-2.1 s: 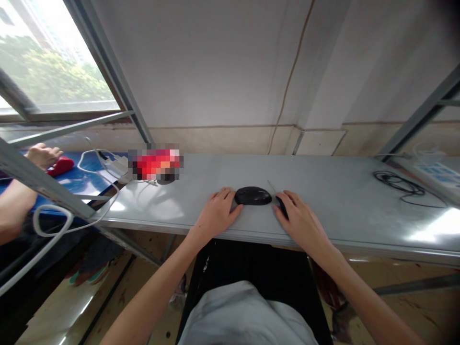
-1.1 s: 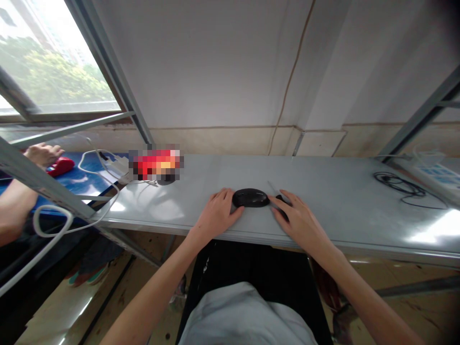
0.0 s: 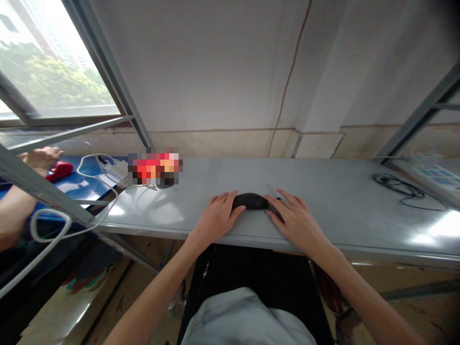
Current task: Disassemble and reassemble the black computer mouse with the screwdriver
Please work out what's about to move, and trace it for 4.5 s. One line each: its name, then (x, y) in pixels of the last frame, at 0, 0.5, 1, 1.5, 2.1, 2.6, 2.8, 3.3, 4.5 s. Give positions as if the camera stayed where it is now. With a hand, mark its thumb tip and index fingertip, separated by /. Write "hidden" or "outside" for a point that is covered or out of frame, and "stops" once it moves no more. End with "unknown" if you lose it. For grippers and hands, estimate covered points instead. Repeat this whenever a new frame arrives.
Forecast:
black and yellow screwdriver: (278, 200) hidden hidden hidden (283, 206) (289, 184) (294, 182) (291, 187) (292, 186)
left hand: (243, 206)/(239, 193) (241, 204)/(240, 186) (241, 213)/(247, 191) (245, 215)/(247, 193) (254, 212)/(251, 190) (258, 212)/(256, 193) (257, 212)/(257, 195) (256, 211)/(256, 194) (259, 209)/(254, 193)
right hand: (270, 210)/(264, 198) (262, 202)/(259, 199) (261, 197)/(258, 196) (260, 199)/(258, 194) (279, 213)/(277, 201) (285, 186)/(283, 179) (288, 184)/(286, 176) (283, 190)/(279, 179) (286, 187)/(283, 174)

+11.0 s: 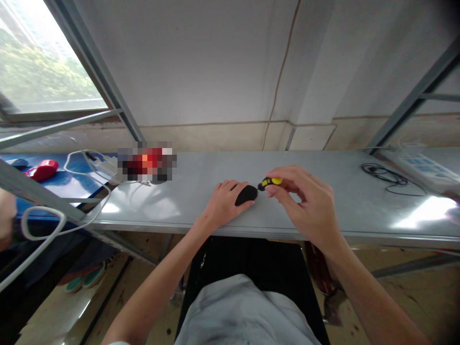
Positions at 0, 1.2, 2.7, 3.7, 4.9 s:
right hand: (269, 185)/(266, 179) (265, 186)/(270, 172) (264, 189)/(268, 179) (269, 185)/(265, 171) (272, 185)/(261, 170)

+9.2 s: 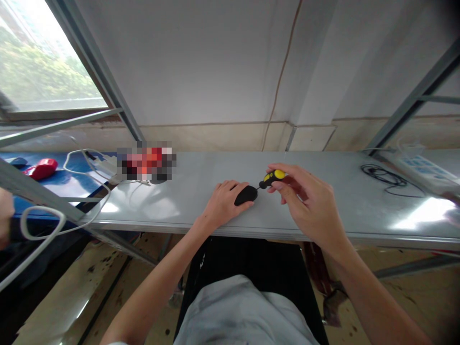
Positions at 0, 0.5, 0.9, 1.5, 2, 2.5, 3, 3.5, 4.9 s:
black and yellow screwdriver: (270, 179) (269, 179) (269, 179) (270, 182) (269, 181) (270, 181) (272, 180) (273, 180) (279, 173)
right hand: (274, 182)/(266, 169) (275, 181)/(266, 169) (274, 183)/(264, 170) (270, 186)/(263, 175) (275, 184)/(266, 174) (279, 183)/(263, 174) (281, 182)/(267, 172) (282, 180)/(269, 172) (290, 172)/(281, 161)

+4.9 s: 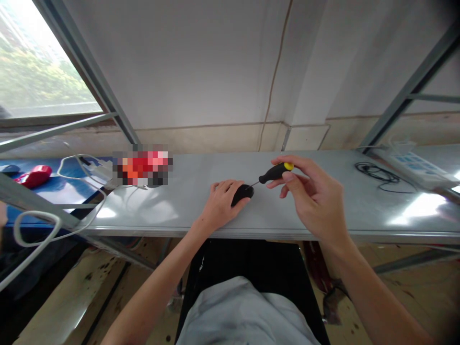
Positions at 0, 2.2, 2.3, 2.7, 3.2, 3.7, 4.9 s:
black and yellow screwdriver: (274, 173) (288, 179) (286, 187) (286, 205) stops
left hand: (247, 198)/(245, 184) (244, 192)/(247, 192) (250, 196)/(253, 196) (269, 212)/(267, 217) (268, 208)/(269, 212) (268, 208)/(270, 211) (273, 204)/(277, 206)
right hand: (284, 172)/(275, 161) (292, 184)/(291, 172) (290, 194)/(290, 183) (290, 212)/(285, 206) (284, 212)/(279, 206) (282, 213)/(279, 204) (285, 211)/(283, 203)

